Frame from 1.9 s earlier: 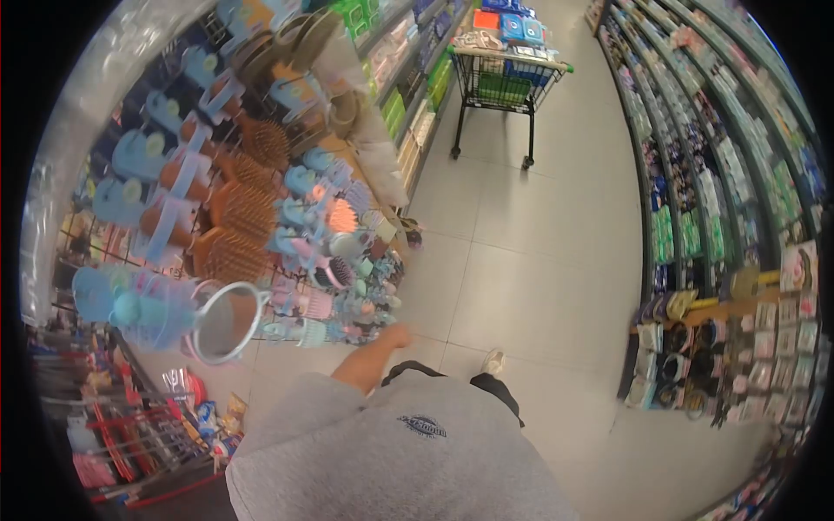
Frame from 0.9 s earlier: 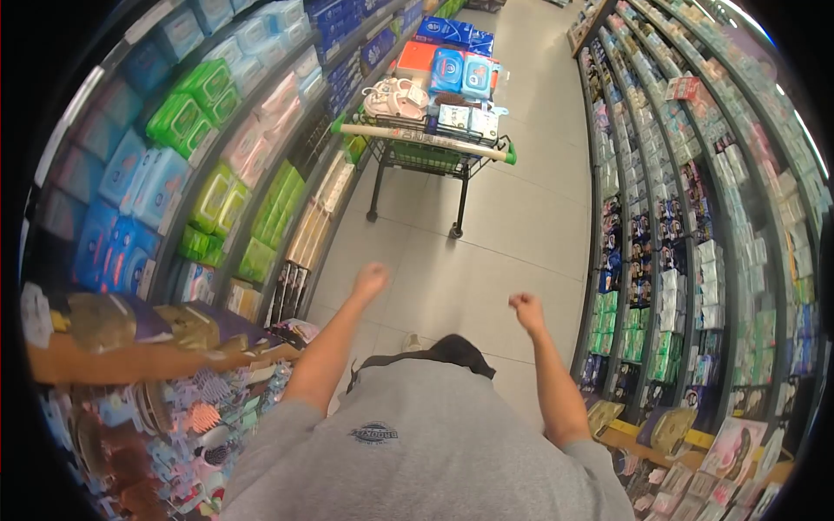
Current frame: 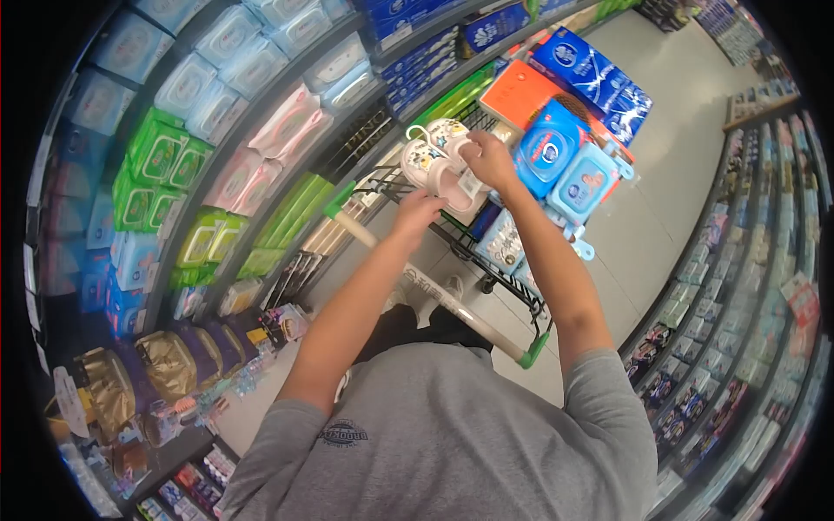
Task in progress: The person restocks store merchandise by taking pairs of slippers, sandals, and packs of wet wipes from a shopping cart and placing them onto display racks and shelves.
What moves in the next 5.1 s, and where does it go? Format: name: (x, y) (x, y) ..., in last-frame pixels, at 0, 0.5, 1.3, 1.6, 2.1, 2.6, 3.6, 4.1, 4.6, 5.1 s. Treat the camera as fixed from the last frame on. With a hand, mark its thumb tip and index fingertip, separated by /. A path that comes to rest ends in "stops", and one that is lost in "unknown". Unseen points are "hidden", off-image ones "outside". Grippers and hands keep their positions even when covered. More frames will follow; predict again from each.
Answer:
pair of pale pink clogs with cartoon charms: (443, 164) (448, 173) (448, 151) (439, 135) (380, 198) (267, 400) (225, 505) (194, 482) (174, 451) (162, 419)
left hand: (442, 197)/(434, 191) (451, 183)/(425, 182) (431, 181)/(410, 162) (409, 170)/(381, 147) (346, 274)/(339, 257) (285, 463)/(272, 449) outside (204, 507)/(203, 502) (175, 470)/(174, 463) (159, 435)/(159, 427)
right hand: (463, 151)/(470, 138) (422, 139)/(430, 119) (431, 109)/(436, 106) (432, 84)/(439, 83) (358, 136)/(371, 138) (211, 419)/(217, 409) (197, 505)/(200, 504) (169, 483)/(171, 481) (155, 457)/(157, 455) (144, 424)/(146, 424)

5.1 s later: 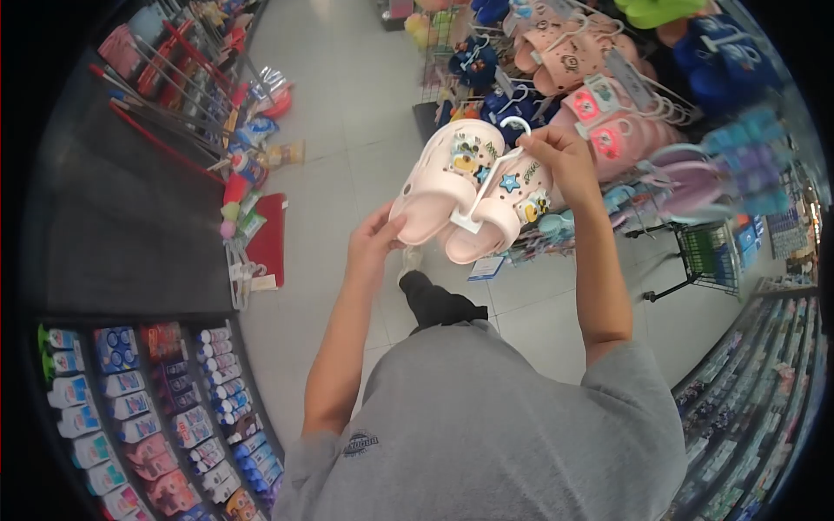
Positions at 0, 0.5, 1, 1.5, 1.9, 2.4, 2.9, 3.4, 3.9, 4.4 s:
pair of pale pink clogs with cartoon charms: (476, 190) (429, 67) (439, 33) (448, 17) (456, 20) (466, 24) (471, 52) (463, 52) (438, 57) (433, 46)
left hand: (400, 218)/(400, 204) (368, 84)/(375, 87) (387, 42)/(395, 43) (415, 14)/(426, 19) (430, 14)/(444, 20) (443, 17)/(455, 27) (449, 44)/(461, 55) (435, 51)/(446, 61) (411, 58)/(418, 66) (401, 50)/(409, 55)
right hand: (522, 140)/(523, 147) (463, 30)/(465, 37) (472, 7)/(476, 15) (484, 5)/(487, 13) (493, 12)/(494, 20) (497, 10)/(502, 18) (507, 47)/(507, 53) (493, 37)/(494, 43) (469, 43)/(472, 50) (459, 29)/(463, 35)

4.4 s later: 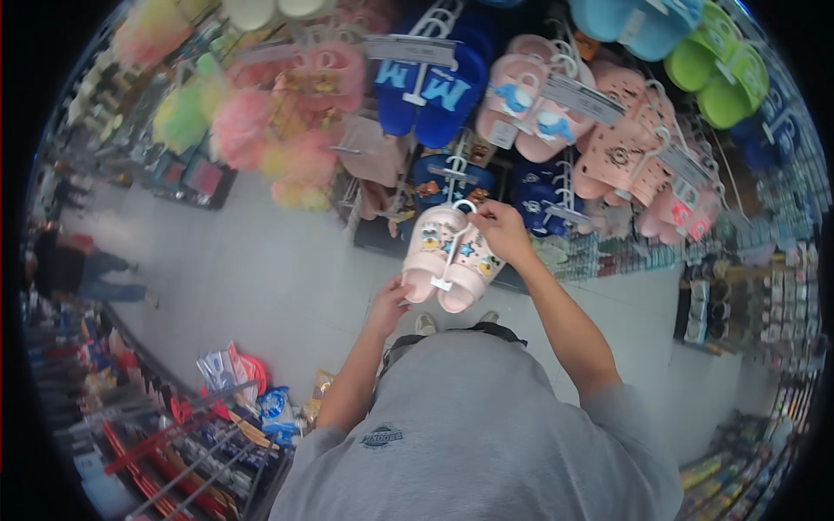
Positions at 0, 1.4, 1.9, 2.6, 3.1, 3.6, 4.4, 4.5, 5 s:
pair of pale pink clogs with cartoon charms: (451, 257) (533, 223) (518, 212) (511, 213) (521, 217) (515, 218) (396, 218) (384, 224) (383, 252)
left hand: (409, 288)/(412, 277) (471, 240)/(473, 222) (452, 237)/(452, 217) (443, 236)/(445, 216) (454, 237)/(455, 220) (450, 236)/(451, 217) (345, 253)/(346, 239) (337, 261)/(338, 247) (345, 282)/(345, 266)
right hand: (472, 219)/(478, 218) (585, 186)/(586, 189) (565, 171)/(564, 171) (556, 171)/(555, 168) (568, 181)/(567, 178) (566, 186)/(566, 185) (425, 172)/(431, 174) (408, 180)/(414, 180) (398, 235)/(400, 227)

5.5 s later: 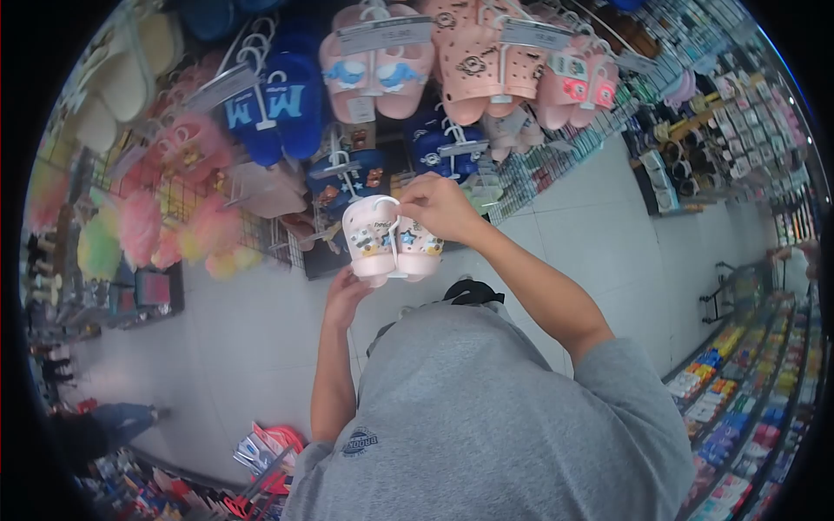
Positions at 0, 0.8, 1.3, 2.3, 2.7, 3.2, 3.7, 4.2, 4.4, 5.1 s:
pair of pale pink clogs with cartoon charms: (392, 240) (511, 211) (535, 203) (516, 170) (509, 169) (514, 169) (518, 165) (510, 168) hidden hidden
left hand: (367, 282)/(364, 263) (487, 248)/(481, 226) (525, 232)/(514, 217) (506, 192)/(489, 176) (496, 193)/(484, 179) (501, 193)/(486, 180) (510, 188)/(494, 180) (543, 211)/(546, 212) (570, 208)/(571, 212) (582, 144)/(576, 149)
right hand: (404, 212)/(405, 206) (559, 183)/(559, 182) (574, 167)/(573, 168) (556, 135)/(551, 132) (554, 134)/(547, 124) (551, 127)/(547, 118) (564, 137)/(560, 132) (618, 191)/(615, 193) (640, 205)/(636, 204) (662, 131)/(659, 133)

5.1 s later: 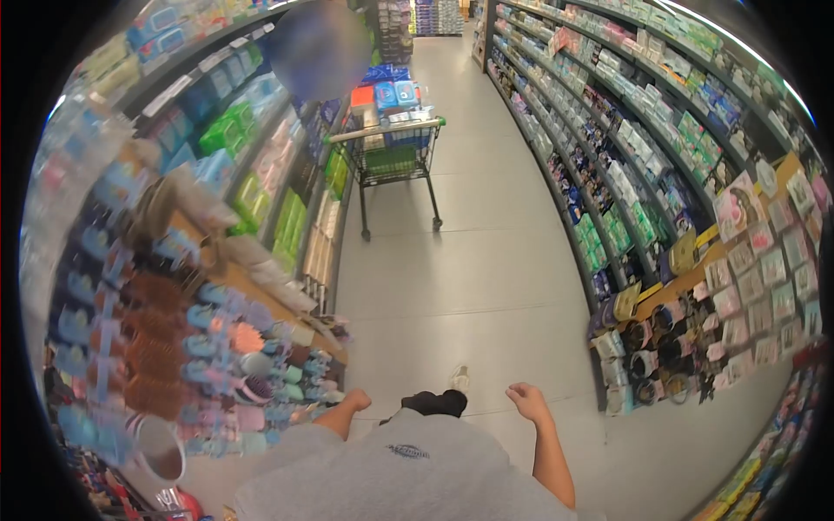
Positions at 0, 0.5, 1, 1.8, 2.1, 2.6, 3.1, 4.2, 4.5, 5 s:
light blue baby wipes pack: (405, 92) (405, 92) (405, 92) (405, 92) (405, 92) (405, 92) (406, 93) (405, 84) (375, 95) (310, 146)
left hand: (368, 399)/(365, 401) (487, 254)/(488, 253) (441, 221)/(437, 227) (394, 100)/(390, 100) (387, 109)/(378, 112) (384, 110)/(377, 111) (406, 96)/(405, 100) (403, 84)/(393, 93) (371, 95)/(358, 105) (305, 146)/(298, 159)
right hand: (510, 391)/(513, 389) (556, 370)/(553, 373) (561, 226)/(562, 229) (439, 105)/(440, 109) (432, 104)/(439, 107) (425, 102)/(433, 101) (409, 91)/(415, 96) (407, 82)/(404, 88) (380, 95)/(377, 99) (318, 124)/(312, 128)

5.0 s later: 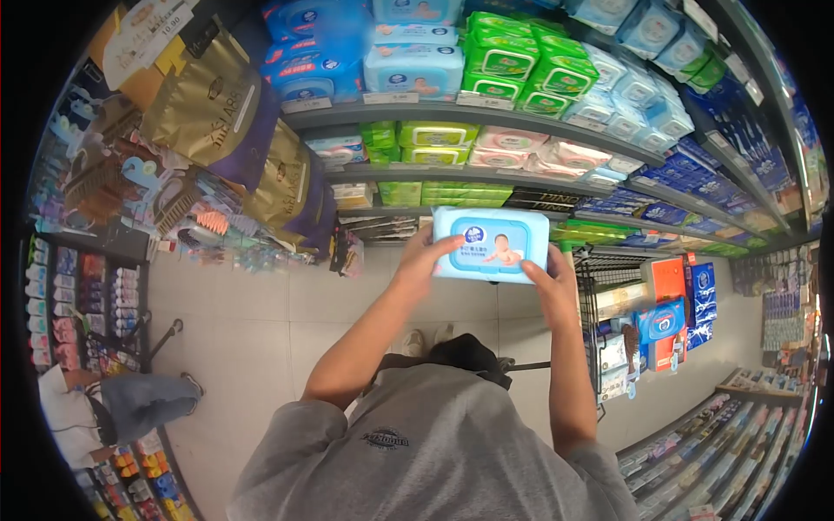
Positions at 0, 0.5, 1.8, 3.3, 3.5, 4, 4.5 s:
light blue baby wipes pack: (491, 245) (433, 44) (411, 45) hidden hidden hidden hidden
left hand: (464, 246)/(457, 226) (411, 56)/(385, 11) (374, 42)/(360, 21) (626, 331)/(630, 325) (644, 326)/(642, 325) (648, 306)/(634, 307) (649, 310)/(642, 314)
right hand: (530, 263)/(539, 238) (472, 72)/(491, 27) (789, 198)/(812, 179) (721, 512)/(724, 504) (714, 367)/(713, 360) (675, 321)/(685, 318) (675, 321)/(681, 321)

